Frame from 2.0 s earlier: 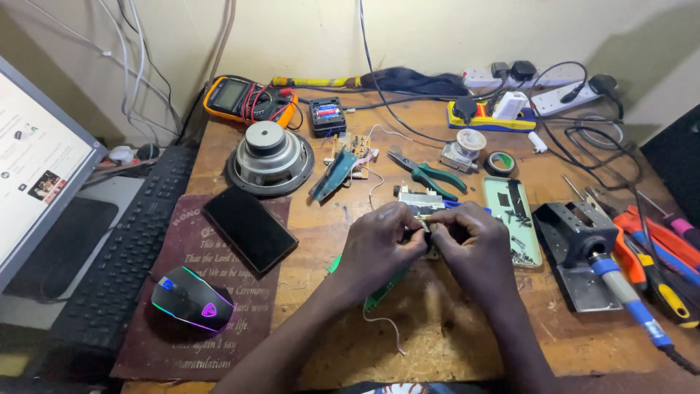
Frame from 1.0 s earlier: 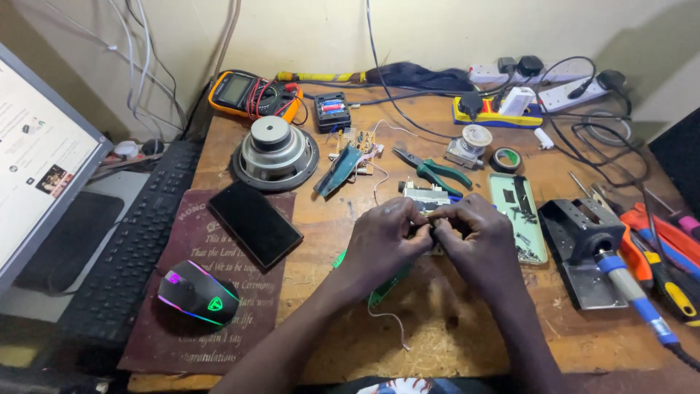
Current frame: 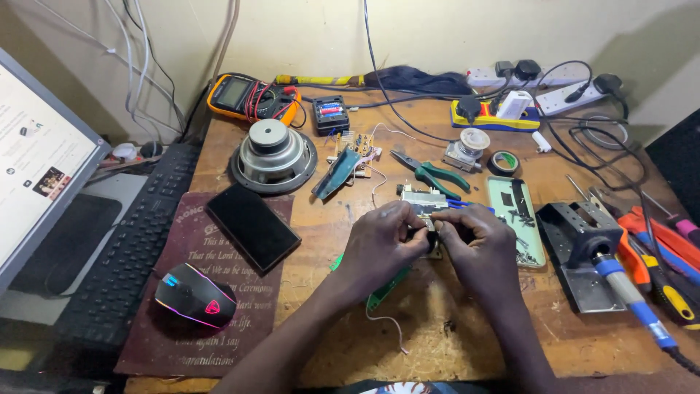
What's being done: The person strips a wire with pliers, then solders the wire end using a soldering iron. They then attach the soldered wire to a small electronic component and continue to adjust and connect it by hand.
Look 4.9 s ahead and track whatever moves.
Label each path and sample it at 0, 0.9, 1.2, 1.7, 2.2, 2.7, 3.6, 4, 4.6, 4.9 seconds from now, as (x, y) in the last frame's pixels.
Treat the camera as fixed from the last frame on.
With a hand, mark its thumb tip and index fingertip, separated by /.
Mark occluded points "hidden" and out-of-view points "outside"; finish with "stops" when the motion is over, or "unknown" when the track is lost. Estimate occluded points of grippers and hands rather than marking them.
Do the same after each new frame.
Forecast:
right hand: (442, 223)/(433, 211) (441, 221)/(431, 211) (443, 220)/(433, 211) (466, 218)/(463, 207) (441, 224)/(435, 213) (450, 219)/(448, 211) (437, 226)/(430, 216) (445, 222)/(437, 214) stops

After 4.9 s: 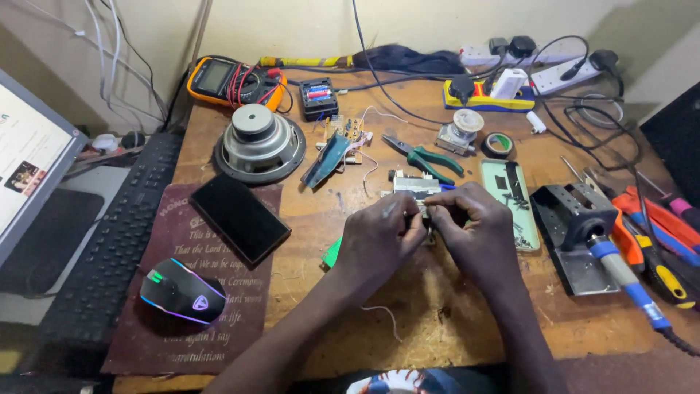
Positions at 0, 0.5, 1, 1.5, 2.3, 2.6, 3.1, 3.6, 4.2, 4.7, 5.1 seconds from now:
short thin wire: (421, 204) (421, 204) (422, 204) (424, 202) (422, 208) (425, 201) (421, 205) (422, 204) (441, 219) (451, 195) (457, 192)
left hand: (418, 214)/(411, 217) (418, 214)/(414, 216) (417, 217)/(412, 217) (418, 215)/(414, 215) (419, 217)/(415, 218) (417, 216)/(413, 218) (413, 213)/(408, 211) (415, 209)/(412, 205) (431, 221)/(431, 215) (427, 222)/(445, 190) (437, 229)/(455, 188)
right hand: (436, 207)/(425, 201) (436, 210)/(425, 202) (436, 205)/(425, 198) (441, 205)/(432, 200) (433, 215)/(423, 206) (442, 203)/(432, 196) (470, 213)/(463, 202) (486, 209)/(469, 203) (452, 220)/(439, 214) (455, 200)/(446, 218) (460, 197)/(447, 213)

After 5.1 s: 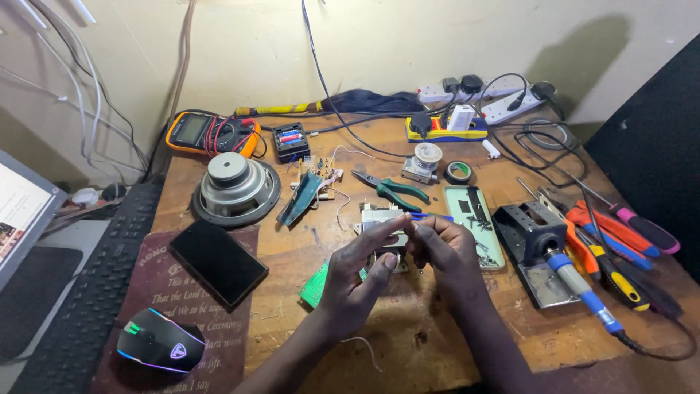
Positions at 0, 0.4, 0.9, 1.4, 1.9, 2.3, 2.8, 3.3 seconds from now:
short thin wire: (411, 220) (417, 217) (400, 217) (408, 221) (417, 215) (428, 214) (430, 209) (447, 207)
blue and grey soldering iron: (582, 289) (582, 289) (582, 289) (582, 289) (582, 289) (582, 289) (582, 289) (606, 280)
left hand: (392, 255)/(405, 218) (381, 247)/(387, 208) (369, 235)/(382, 208) (406, 227)/(419, 230) (429, 229)/(428, 225) (411, 214)/(416, 209) (409, 204)/(416, 202) (428, 206)/(433, 202)
right hand: (418, 223)/(408, 239) (441, 221)/(436, 222) (424, 249)/(431, 247) (417, 222)/(412, 223) (429, 206)/(421, 200) (468, 237)/(463, 219) (516, 295)/(520, 310) (574, 272)/(572, 303)

